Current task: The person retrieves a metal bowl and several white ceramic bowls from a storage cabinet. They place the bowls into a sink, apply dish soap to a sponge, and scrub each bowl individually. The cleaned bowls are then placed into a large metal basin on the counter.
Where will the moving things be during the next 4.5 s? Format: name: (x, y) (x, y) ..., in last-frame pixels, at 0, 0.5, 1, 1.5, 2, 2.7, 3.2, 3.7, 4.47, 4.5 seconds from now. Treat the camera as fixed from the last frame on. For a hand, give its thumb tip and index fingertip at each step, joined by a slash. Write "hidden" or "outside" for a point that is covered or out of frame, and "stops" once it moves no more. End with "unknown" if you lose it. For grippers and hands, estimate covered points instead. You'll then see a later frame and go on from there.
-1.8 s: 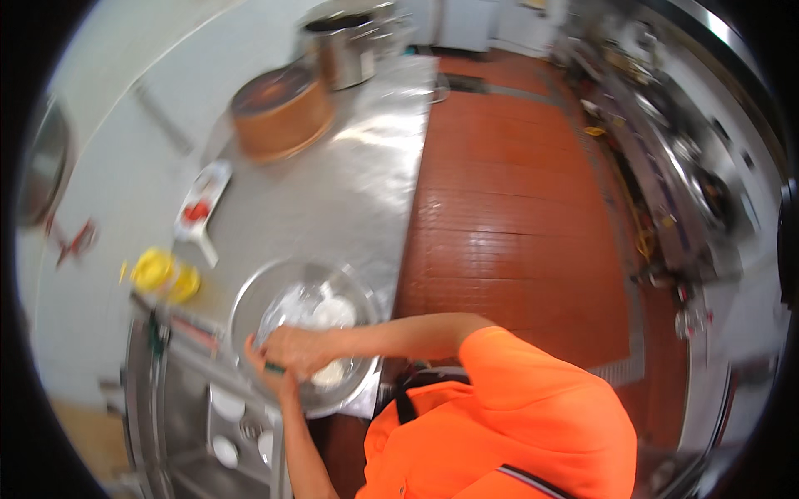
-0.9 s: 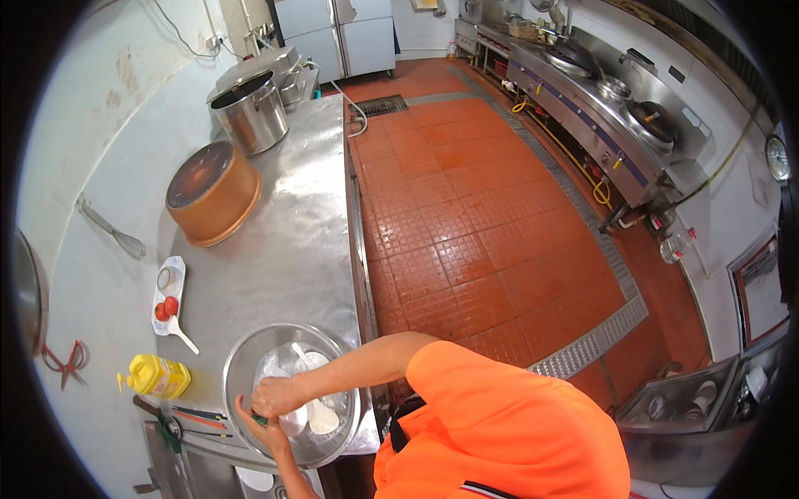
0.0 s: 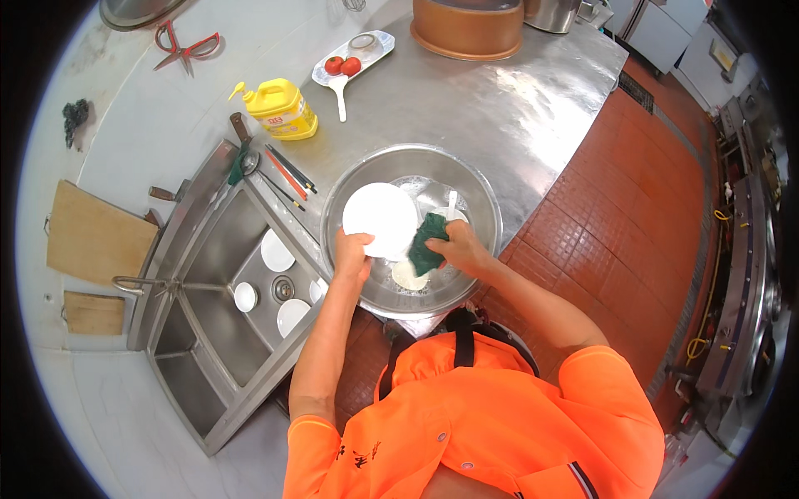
white ceramic bowl: (380, 220) (334, 222) (242, 298) (253, 299) (256, 301) (250, 299) (229, 283) (378, 219) (421, 221) (424, 222)
green scouring pad: (428, 243) (458, 253) (493, 235) (507, 234) (508, 235) (511, 235) (448, 252) (430, 268) stops
left hand: (370, 239)/(370, 212) (321, 239)/(314, 222) (240, 309)/(240, 306) (252, 312)/(248, 311) (254, 312)/(253, 313) (248, 309)/(247, 307) (226, 294)/(224, 286) (341, 223)/(348, 197) (398, 231)/(406, 197) (399, 235)/(410, 202)
right hand: (431, 247)/(431, 247) (469, 247)/(463, 242) (513, 230)/(514, 227) (528, 230)/(531, 231) (531, 232)/(533, 229) (529, 232)/(535, 232) (470, 252)/(471, 235) (396, 227)/(391, 212) (433, 209)/(436, 207) (440, 203)/(446, 201)

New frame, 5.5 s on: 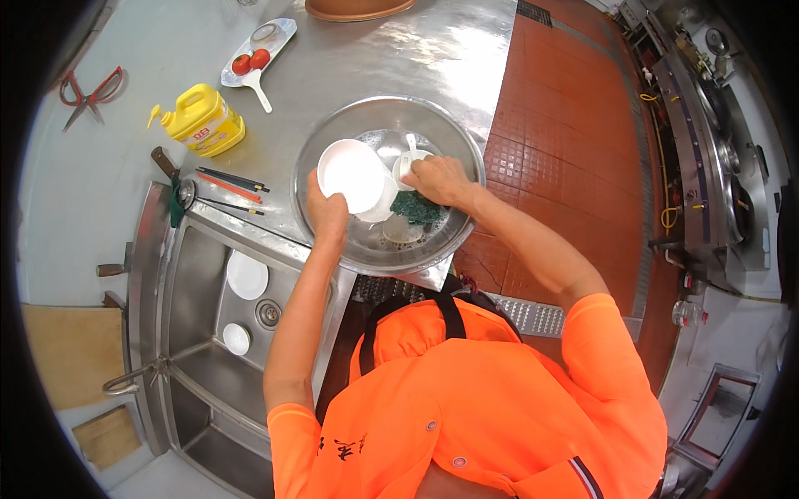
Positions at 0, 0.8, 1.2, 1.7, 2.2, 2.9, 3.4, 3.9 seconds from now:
white ceramic bowl: (351, 176) (364, 184) (373, 177) (371, 170) (357, 164) (366, 175) (366, 174) (375, 187)
green scouring pad: (418, 207) (372, 191) (371, 172) (371, 167) (365, 172) (362, 170) (363, 168) (369, 180)
left hand: (335, 200)/(326, 170) (353, 185)/(352, 168) (361, 194)/(363, 161) (353, 195)/(351, 153) (357, 192)/(336, 158) (347, 201)/(348, 158) (347, 199)/(348, 156) (354, 203)/(363, 164)
right hand: (404, 187)/(409, 182) (382, 185)/(386, 162) (369, 178)/(385, 160) (368, 173)/(379, 162) (370, 171)/(378, 168) (365, 165)/(376, 154) (367, 161)/(380, 155) (373, 177)/(382, 164)

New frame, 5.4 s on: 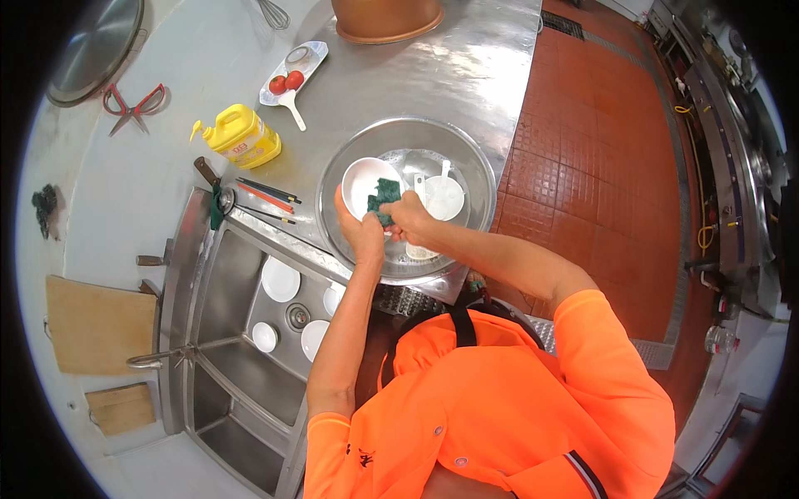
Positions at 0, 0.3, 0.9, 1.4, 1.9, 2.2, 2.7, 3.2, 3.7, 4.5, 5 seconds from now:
white ceramic bowl: (371, 188) (396, 200) (376, 184) (406, 226) (366, 195) (371, 182) (375, 182) (384, 194) (390, 189) (388, 182) (405, 208)
green scouring pad: (385, 198) (405, 188) (388, 193) (392, 217) (403, 217) (409, 141) (379, 185) (377, 191) (397, 191) (399, 187) (400, 195)
left hand: (369, 219)/(347, 184) (383, 211)/(371, 175) (376, 211)/(354, 182) (391, 226)/(399, 201) (353, 212)/(346, 184) (356, 191)/(344, 170) (365, 190)/(364, 171) (361, 181)/(375, 182) (374, 204)/(378, 175) (378, 210)/(366, 175) (389, 210)/(396, 185)
right hand: (384, 207)/(386, 208) (397, 183)/(407, 183) (386, 198)/(398, 200) (388, 217)/(387, 188) (402, 212)/(406, 209) (422, 151)/(422, 147) (392, 180)/(384, 174) (389, 195)/(389, 192) (397, 187)/(411, 176) (393, 192)/(400, 189) (396, 190)/(404, 179)

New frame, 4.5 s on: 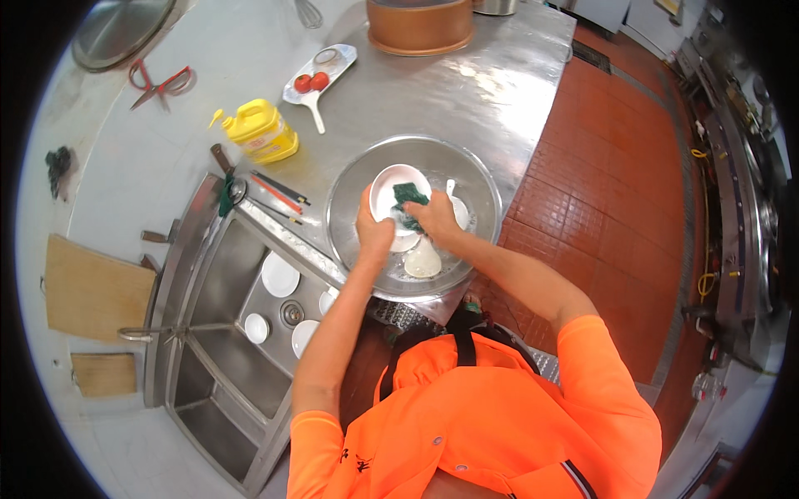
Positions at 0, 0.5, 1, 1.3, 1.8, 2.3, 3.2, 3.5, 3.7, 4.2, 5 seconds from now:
white ceramic bowl: (399, 197) (413, 225) (405, 215) (395, 206) (402, 225) (396, 224) (381, 221) (394, 231) (395, 230) (393, 213) (399, 221)
green scouring pad: (409, 203) (409, 211) (411, 206) (403, 197) (390, 212) (394, 210) (442, 244) (433, 252) (410, 237) (402, 222) (396, 206)
left hand: (386, 222)/(379, 187) (397, 224)/(407, 200) (380, 225)/(384, 192) (377, 221)/(379, 185) (376, 226)/(388, 195) (378, 235)/(384, 204) (364, 233)/(367, 210) (375, 227)/(374, 215) (381, 217)/(385, 215) (383, 231)/(382, 205) (379, 233)/(388, 208)
right hand: (403, 207)/(410, 205) (406, 206)/(415, 196) (405, 206)/(417, 206) (400, 199)/(406, 195) (392, 206)/(400, 196) (392, 210)/(403, 200) (449, 246)/(447, 240) (440, 244)/(439, 240) (414, 231)/(415, 224) (402, 225)/(409, 220) (399, 204)/(410, 195)

